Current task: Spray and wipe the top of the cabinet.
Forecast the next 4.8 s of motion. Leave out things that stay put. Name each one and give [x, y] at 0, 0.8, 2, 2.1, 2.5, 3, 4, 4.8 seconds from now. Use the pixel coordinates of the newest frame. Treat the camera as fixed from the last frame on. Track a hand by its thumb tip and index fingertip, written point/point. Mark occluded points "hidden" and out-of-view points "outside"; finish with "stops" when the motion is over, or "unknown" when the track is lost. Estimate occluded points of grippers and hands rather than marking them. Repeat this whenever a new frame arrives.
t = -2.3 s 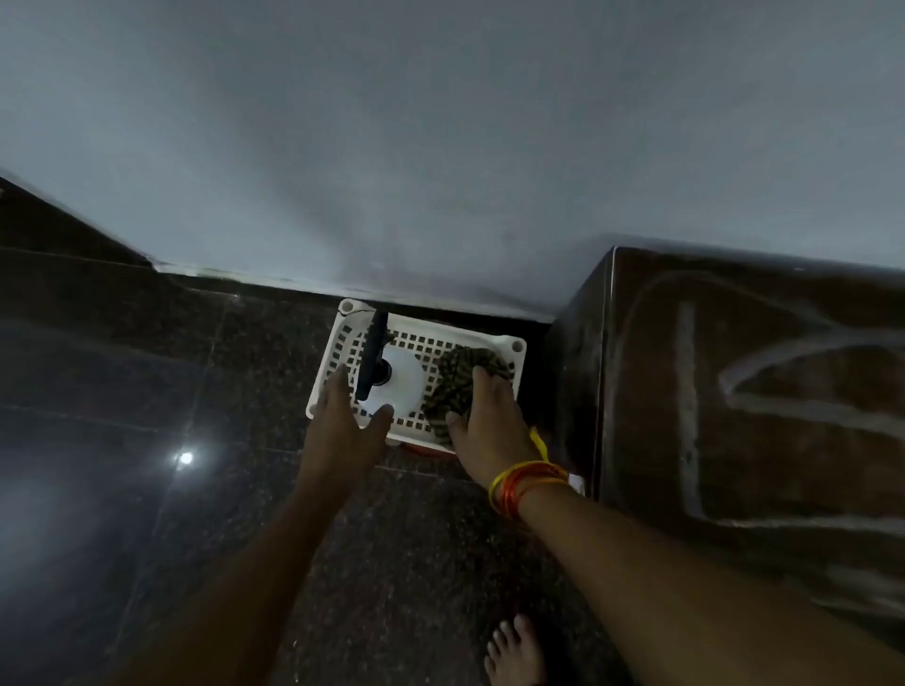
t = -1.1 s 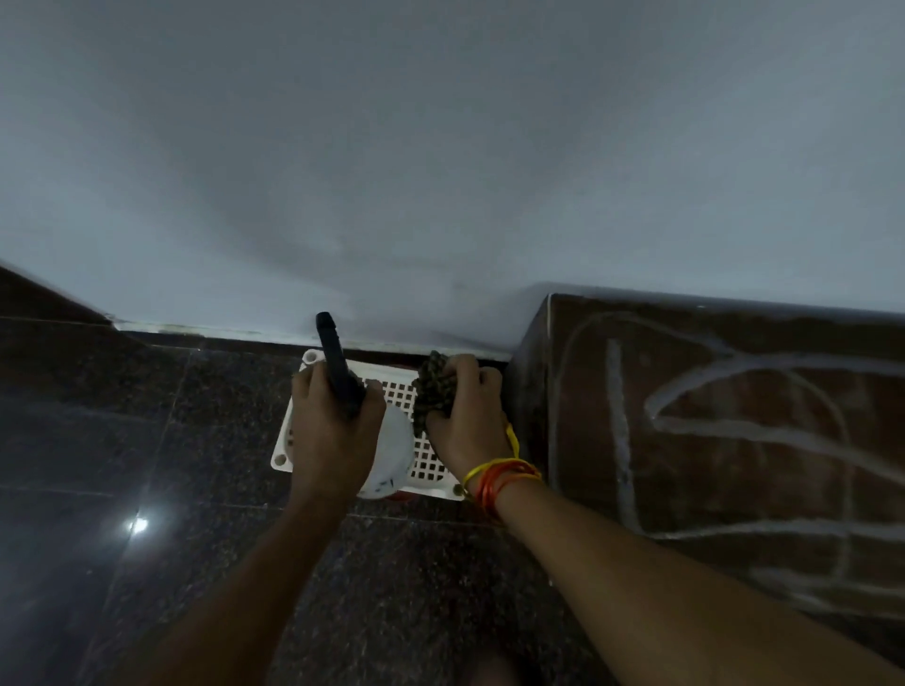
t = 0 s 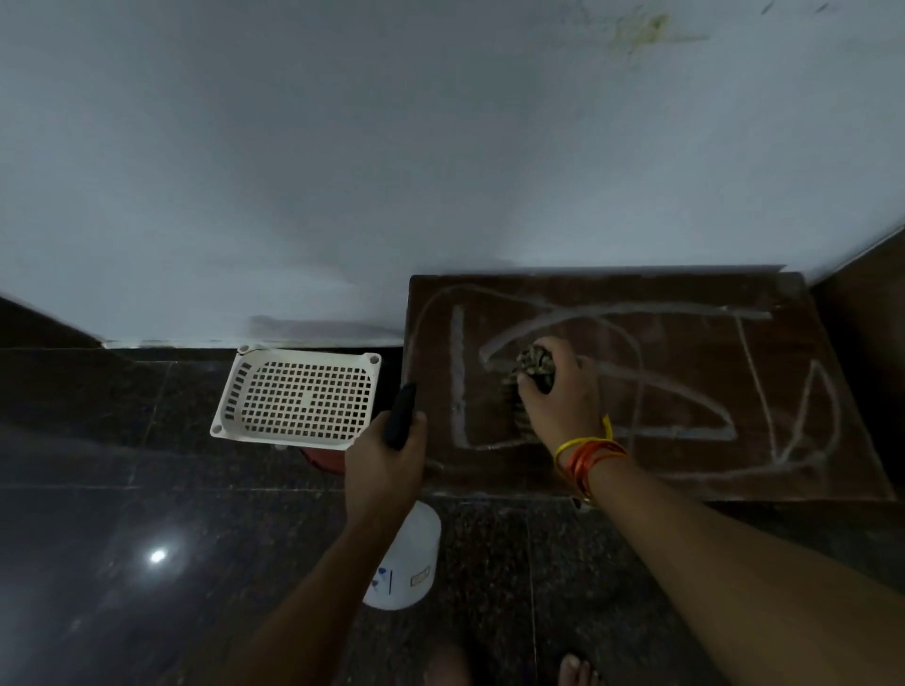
white spray bottle with black nozzle: [403, 545] [287, 582] [404, 525] [416, 530] [486, 567] [445, 649] [307, 645] [342, 474]
olive and black patterned cloth: [532, 379] [559, 423] [648, 417] [655, 418] [688, 417] [656, 419] [480, 421] [448, 423]
left hand: [420, 412]/[420, 433] [419, 516]/[401, 527] [512, 434]/[484, 452] [522, 438]/[499, 453] [565, 451]/[544, 473] [521, 528]/[503, 540] [361, 525]/[363, 537] [358, 374]/[359, 402]
right hand: [524, 378]/[535, 345] [565, 408]/[575, 375] [660, 402]/[675, 368] [666, 403]/[684, 369] [700, 403]/[718, 366] [665, 402]/[678, 366] [484, 405]/[497, 374] [414, 454]/[432, 420]

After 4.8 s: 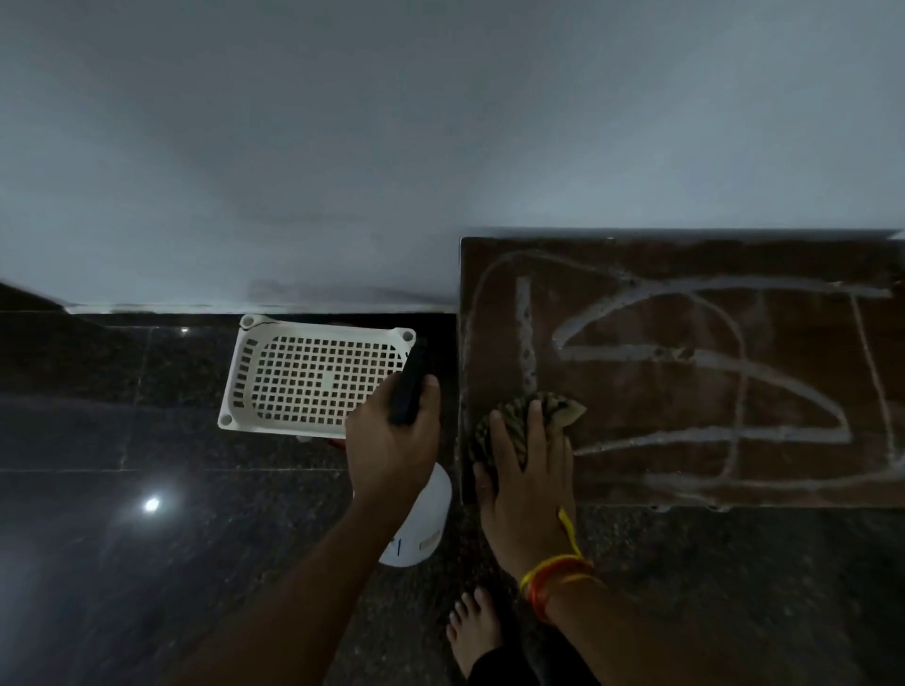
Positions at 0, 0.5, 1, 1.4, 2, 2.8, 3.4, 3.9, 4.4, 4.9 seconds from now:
white spray bottle with black nozzle: [417, 506] [405, 489] [398, 496] [397, 478] [404, 439] [402, 426] [399, 417] [392, 447] [409, 509] [466, 555]
olive and black patterned cloth: [523, 426] [507, 363] [502, 371] [506, 419] [500, 357] [490, 266] [481, 250] [490, 309] [490, 429] [542, 441]
left hand: [429, 378]/[426, 410] [413, 365]/[414, 392] [406, 380]/[408, 398] [402, 356]/[407, 376] [404, 323]/[408, 349] [404, 316]/[408, 342] [403, 309]/[408, 328] [397, 325]/[400, 350] [405, 371]/[414, 390] [453, 409]/[463, 435]
right hand: [485, 464]/[499, 420] [476, 397]/[492, 354] [475, 415]/[485, 367] [474, 467]/[487, 416] [465, 394]/[481, 348] [461, 300]/[474, 253] [460, 276]/[471, 233] [456, 355]/[469, 305] [456, 505]/[470, 435] [512, 506]/[523, 438]

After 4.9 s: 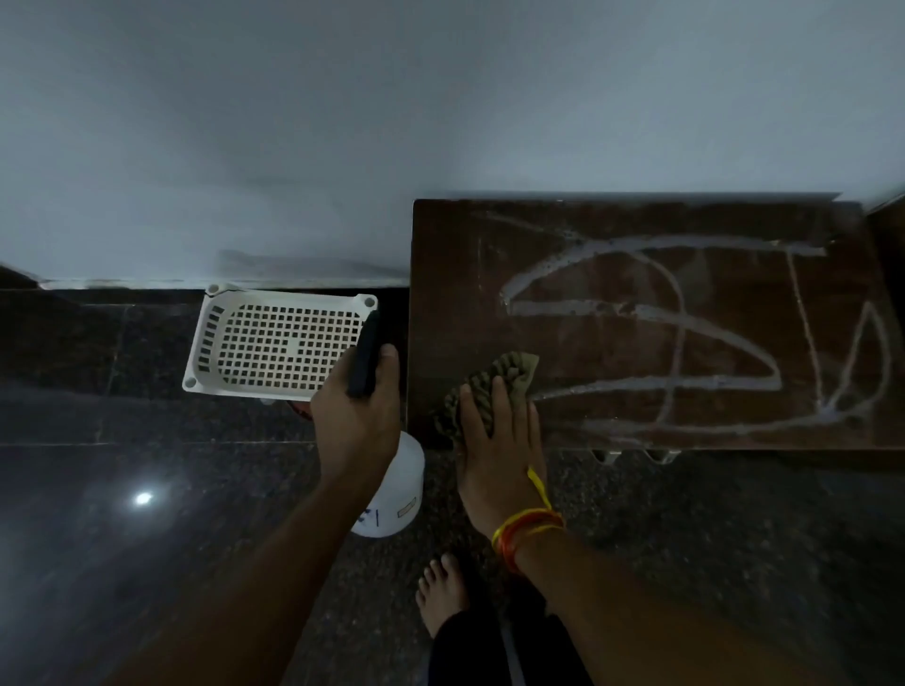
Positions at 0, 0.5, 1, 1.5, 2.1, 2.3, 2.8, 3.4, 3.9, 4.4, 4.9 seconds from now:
white spray bottle with black nozzle: [393, 480] [421, 499] [431, 483] [436, 450] [424, 402] [428, 399] [448, 369] [443, 355] [435, 335] [451, 337] [477, 362]
olive and black patterned cloth: [488, 392] [513, 392] [525, 368] [526, 362] [521, 302] [517, 260] [512, 234] [504, 214] [504, 199] [527, 202] [544, 201]
left hand: [385, 345]/[393, 368] [420, 357]/[428, 384] [429, 333]/[435, 365] [441, 299]/[445, 333] [432, 248]/[436, 284] [435, 250]/[438, 283] [447, 218]/[453, 260] [446, 210]/[450, 256] [435, 196]/[443, 239] [454, 201]/[458, 243] [477, 222]/[481, 252]
right hand: [458, 454]/[469, 388] [483, 446]/[491, 383] [494, 410]/[509, 350] [491, 408]/[506, 352] [486, 337]/[504, 286] [485, 294]/[502, 249] [481, 270]/[495, 223] [481, 241]/[494, 199] [479, 222]/[493, 182] [509, 221]/[519, 185] [526, 226]/[538, 186]

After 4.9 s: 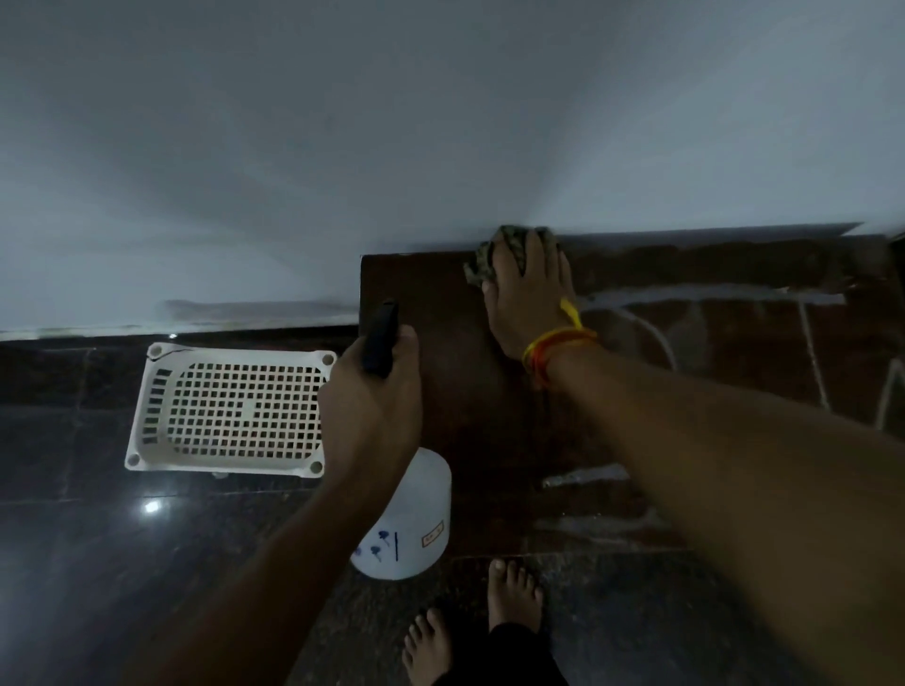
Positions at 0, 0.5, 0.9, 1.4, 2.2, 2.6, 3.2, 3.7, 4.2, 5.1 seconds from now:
white spray bottle with black nozzle: [410, 508] [425, 532] [437, 583] [441, 683] [529, 682] outside [591, 673] [602, 655] [581, 630] [572, 532]
olive and black patterned cloth: [511, 253] [527, 263] [543, 357] [552, 459] [603, 470] [621, 477] [624, 422] [620, 399] [622, 387] [604, 348]
left hand: [410, 321]/[416, 359] [423, 336]/[430, 378] [445, 382]/[449, 426] [452, 466]/[454, 506] [522, 464]/[532, 502] [565, 467]/[574, 502] [583, 460]/[592, 494] [594, 445]/[602, 478] [579, 422]/[584, 458] [563, 344]/[570, 375]
right hand: [491, 283]/[504, 234] [501, 302]/[514, 251] [514, 408]/[530, 353] [513, 507]/[533, 443] [562, 515]/[582, 451] [589, 529]/[604, 467] [589, 473]/[603, 412] [584, 450]/[600, 392] [586, 435]/[600, 377] [569, 398]/[587, 343]

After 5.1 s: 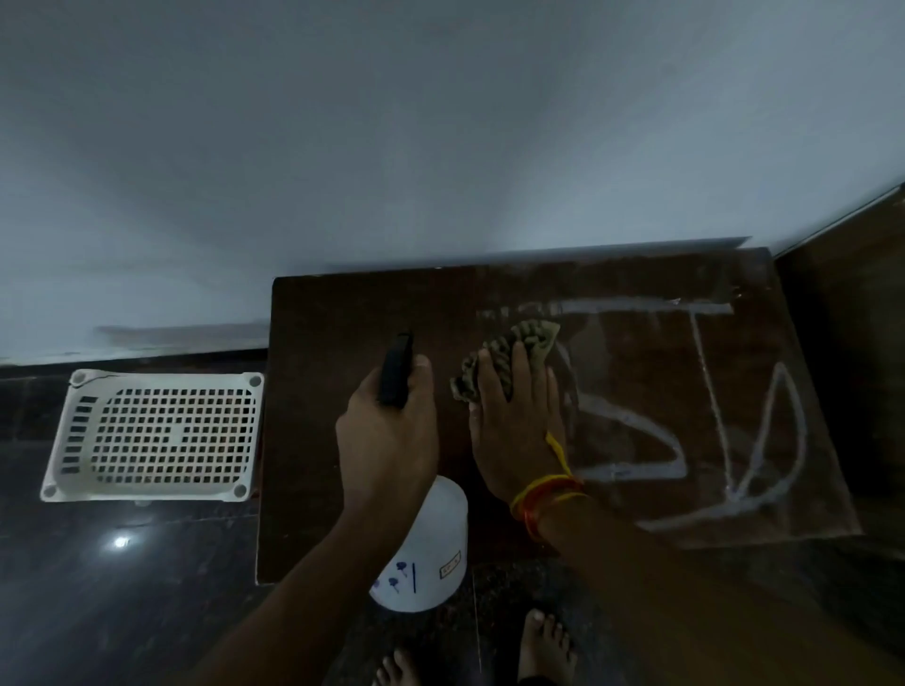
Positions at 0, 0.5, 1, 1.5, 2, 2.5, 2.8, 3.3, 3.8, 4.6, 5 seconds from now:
white spray bottle with black nozzle: [428, 537] [418, 520] [410, 524] [423, 523] [456, 596] [483, 671] outside outside outside [565, 670] [576, 635]
olive and black patterned cloth: [506, 358] [496, 300] [428, 276] [490, 274] [514, 306] [536, 405] [543, 462] [549, 485] [586, 518] [591, 433] [590, 417]
left hand: [428, 355]/[434, 384] [412, 346]/[420, 374] [401, 357]/[410, 386] [407, 347]/[418, 377] [437, 406]/[447, 437] [464, 463]/[474, 496] [483, 482]/[492, 517] [508, 518]/[516, 557] [507, 525]/[514, 559] [546, 448]/[557, 487] [560, 420]/[570, 457]
right hand: [475, 408]/[491, 354] [467, 340]/[478, 293] [411, 310]/[415, 260] [472, 308]/[478, 259] [489, 353]/[497, 301] [508, 453]/[519, 394] [511, 519]/[521, 457] [518, 542]/[527, 478] [558, 582]/[566, 511] [559, 480]/[569, 422] [559, 461]/[568, 402]

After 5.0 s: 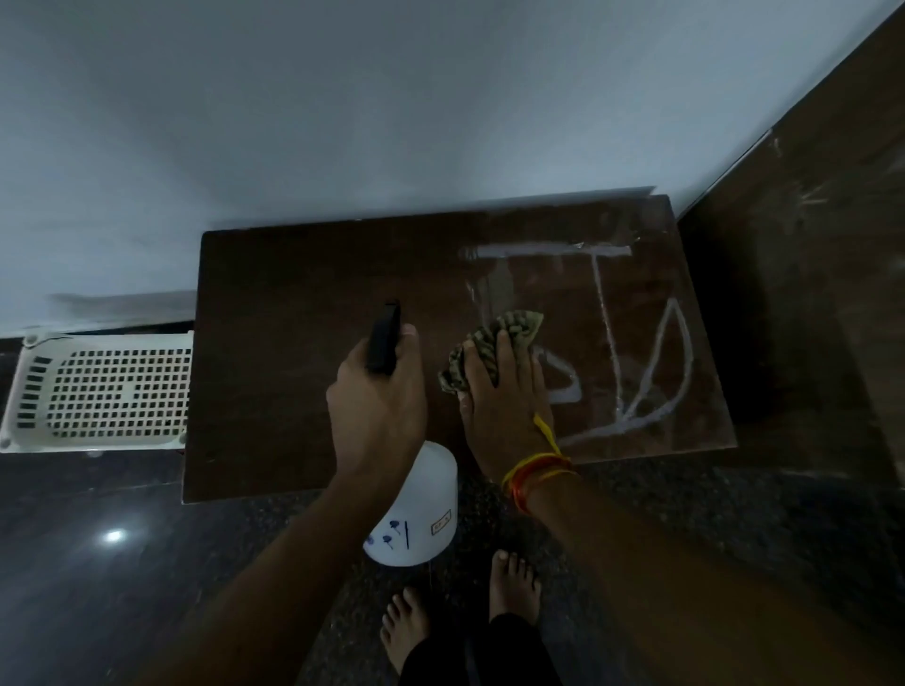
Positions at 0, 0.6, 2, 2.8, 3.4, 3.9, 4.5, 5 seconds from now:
white spray bottle with black nozzle: [420, 498] [428, 446] [434, 460] [445, 593] [417, 568] [421, 559] [513, 572] [551, 563]
olive and black patterned cloth: [491, 348] [482, 276] [487, 298] [492, 412] [717, 323] [740, 341] [681, 360] [637, 365]
left hand: [415, 321]/[422, 352] [424, 281]/[431, 305] [424, 287]/[434, 317] [445, 396]/[453, 428] [574, 470]/[543, 490] [604, 538]/[569, 512] [554, 405]/[548, 436] [547, 397]/[552, 432]
right hand: [462, 389]/[471, 336] [455, 315]/[463, 268] [461, 342]/[469, 294] [475, 489]/[472, 428] [719, 351]/[748, 298] [743, 358]/[772, 310] [683, 382]/[701, 334] [604, 398]/[615, 351]

